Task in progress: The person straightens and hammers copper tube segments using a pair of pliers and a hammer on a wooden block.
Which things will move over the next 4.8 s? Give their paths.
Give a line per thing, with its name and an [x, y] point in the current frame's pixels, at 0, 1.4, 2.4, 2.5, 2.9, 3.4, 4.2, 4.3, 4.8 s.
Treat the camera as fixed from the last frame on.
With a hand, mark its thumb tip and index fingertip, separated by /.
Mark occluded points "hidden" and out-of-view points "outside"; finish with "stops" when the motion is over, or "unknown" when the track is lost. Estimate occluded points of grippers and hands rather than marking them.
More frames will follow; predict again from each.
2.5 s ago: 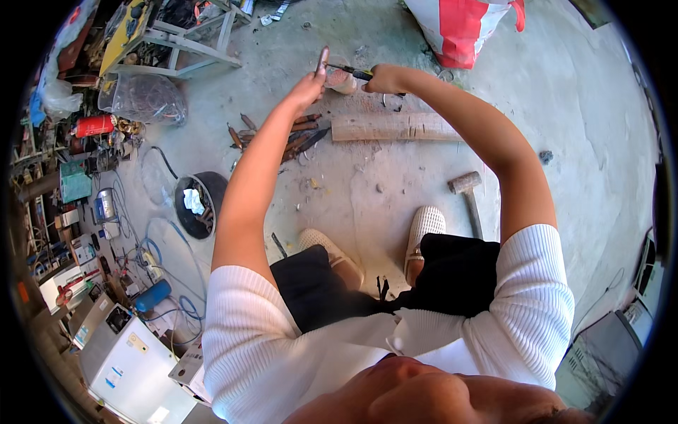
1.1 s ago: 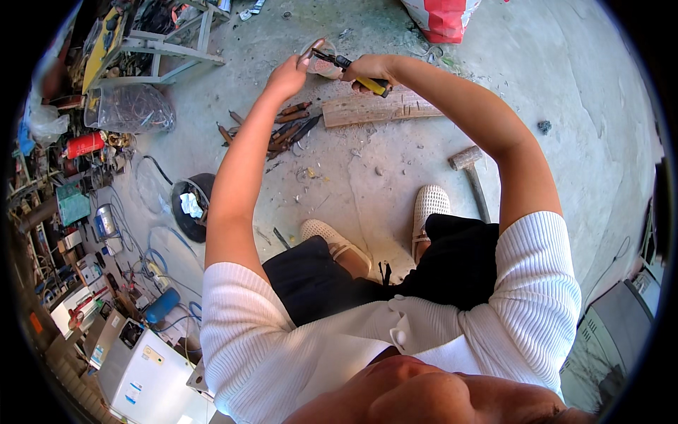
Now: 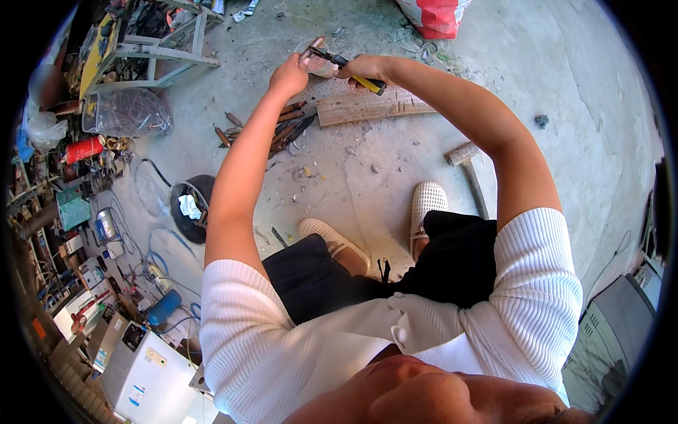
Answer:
yellow and black pliers: [347, 68] [340, 60] [345, 48] [345, 47] [346, 48] [338, 46] [323, 45] [321, 43] [341, 33]
copper tube segment: [310, 49] [305, 47] [306, 49] [306, 49] [305, 50] stops
right hand: [334, 77]/[344, 81] [343, 71]/[352, 66] [337, 62]/[351, 60] [337, 62]/[352, 60] [338, 62]/[355, 62] [355, 52]/[354, 39] [347, 49]/[347, 43] [344, 47]/[344, 41] [337, 53]/[337, 46]

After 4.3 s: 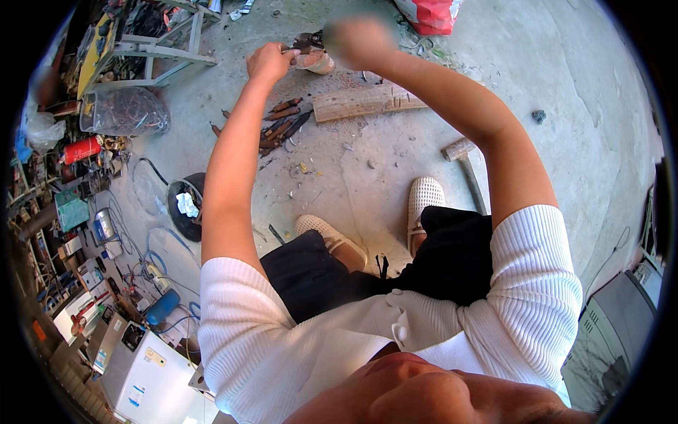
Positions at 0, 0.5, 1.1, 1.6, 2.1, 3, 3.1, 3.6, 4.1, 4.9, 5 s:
yellow and black pliers: [317, 39] [337, 29] [321, 55] [328, 45] [350, 15] [363, 47] [366, 80] [354, 144] [341, 135] [375, 171] [362, 169]
copper tube segment: [293, 50] [296, 49] [295, 60] [296, 57] [284, 30] [259, 112] [266, 114] hidden hidden hidden hidden
left hand: [296, 52]/[286, 57] [295, 51]/[286, 50] [294, 61]/[285, 60] [300, 59]/[290, 64] [300, 30]/[292, 21] [261, 116]/[259, 111] [269, 117]/[265, 112] [351, 127]/[368, 137] [331, 129]/[335, 130] [285, 115]/[283, 111] [285, 109]/[282, 105]
right hand: [340, 43]/[340, 37] [333, 49]/[334, 41] [333, 64]/[339, 56] [348, 51]/[344, 32] [350, 30]/[366, 9] [377, 50]/[359, 21] [366, 95]/[362, 69] [345, 162]/[347, 150] [329, 156]/[336, 142] [362, 186]/[381, 184] [349, 181]/[370, 188]

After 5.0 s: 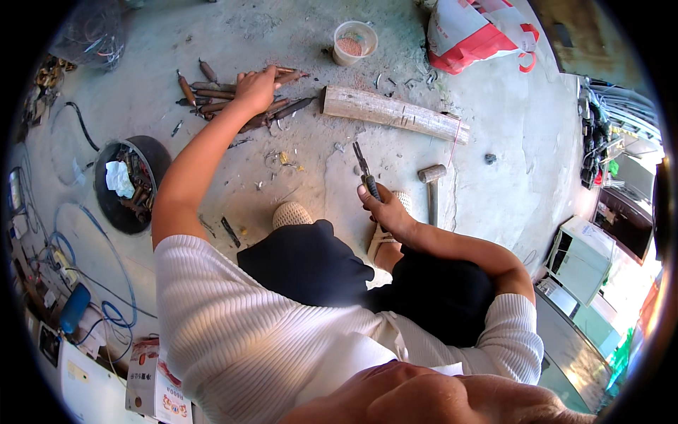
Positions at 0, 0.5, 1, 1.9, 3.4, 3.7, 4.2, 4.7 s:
yellow and black pliers: [368, 178] [384, 136] [395, 111] [400, 103] [382, 83] [376, 78] [373, 79] [370, 75]
copper tube segment: [287, 77] [324, 74] [367, 66] [372, 68] [361, 42] [360, 37] [358, 42] [354, 37]
left hand: [277, 85]/[273, 79] [321, 70]/[333, 77] [360, 70]/[364, 77] [367, 76]/[361, 79] [325, 90]/[330, 95] [412, 119]/[394, 110] [413, 125]/[400, 111] [398, 124]/[385, 111]
right hand: [360, 188]/[365, 197] [381, 161]/[376, 150] [392, 145]/[389, 129] [403, 131]/[397, 121] [374, 100]/[369, 96] [368, 90]/[362, 94] [362, 92]/[358, 100] [359, 91]/[358, 94]

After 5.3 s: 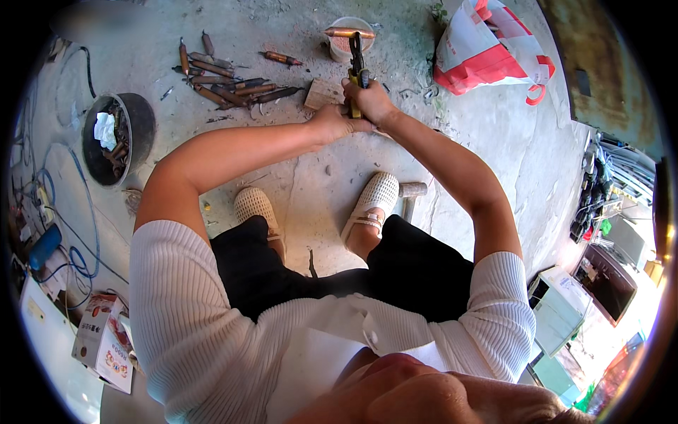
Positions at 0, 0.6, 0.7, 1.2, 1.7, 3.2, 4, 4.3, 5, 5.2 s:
yellow and black pliers: [358, 75] [365, 69] [371, 70] [371, 67] [371, 67] [381, 65] [377, 66] [389, 54] [382, 67] [383, 67]
left hand: [372, 129]/[365, 122] [371, 126]/[363, 128] [364, 120]/[348, 116] [337, 41]/[325, 35] [337, 38]/[323, 39] [343, 32]/[330, 30] [344, 35]/[330, 35] [350, 40]/[337, 35] [343, 35]/[335, 28] [343, 35]/[337, 28]
right hand: [343, 83]/[347, 94] [349, 75]/[357, 86] [358, 78]/[365, 86] [357, 80]/[372, 85] [356, 74]/[370, 85] [368, 73]/[380, 87] [367, 74]/[380, 83] [390, 64]/[397, 61] [367, 67]/[371, 81] [366, 66]/[371, 81]

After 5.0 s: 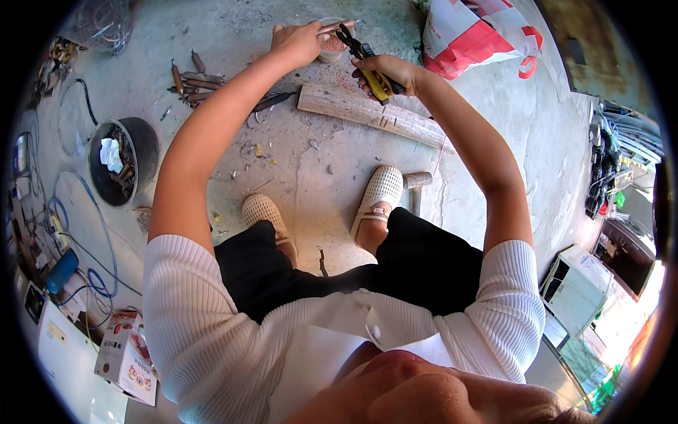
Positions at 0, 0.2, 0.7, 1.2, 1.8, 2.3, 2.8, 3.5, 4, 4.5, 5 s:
yellow and black pliers: [367, 61] [367, 61] [369, 61] [364, 57] [371, 52] [370, 57] [376, 58] [370, 53] [371, 49] [369, 43] [364, 42]
right hand: [352, 63]/[358, 77] [350, 62]/[357, 77] [349, 62]/[359, 76] [349, 65]/[367, 81] [362, 60]/[375, 63] [352, 66]/[363, 78] [360, 60]/[364, 70] [360, 66]/[369, 68] [370, 66]/[379, 52] [376, 63]/[385, 43] [371, 59]/[381, 29]

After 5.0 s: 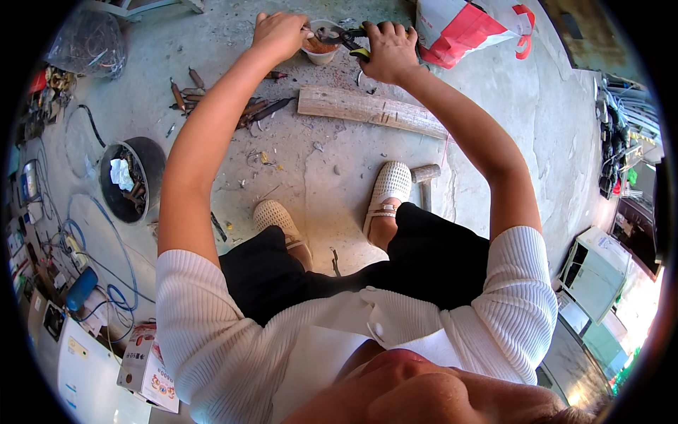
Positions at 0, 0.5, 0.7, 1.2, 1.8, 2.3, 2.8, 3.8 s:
yellow and black pliers: [355, 40] [364, 39] [355, 49] [354, 38] [372, 29] [508, 29] [395, 70] [359, 128]
copper tube segment: [314, 33] [317, 30] [318, 29] [310, 28] [301, 25] [229, 44] hidden hidden
copper tube segment with reddish tip: [276, 74] [276, 74] [276, 74] [276, 74] [276, 74] [276, 74] [276, 74] [312, 88]
left hand: [307, 31]/[303, 26] [310, 29]/[307, 22] [311, 26]/[307, 19] [306, 28]/[302, 22] [314, 26]/[304, 7] [237, 43]/[233, 40] [263, 78]/[266, 67] [309, 102]/[305, 88]
right hand: [365, 57]/[370, 26] [346, 53]/[366, 46] [343, 63]/[361, 49] [358, 56]/[372, 24] [382, 43]/[392, 14] [489, 31]/[518, 31] [405, 83]/[397, 51] [346, 139]/[353, 146]

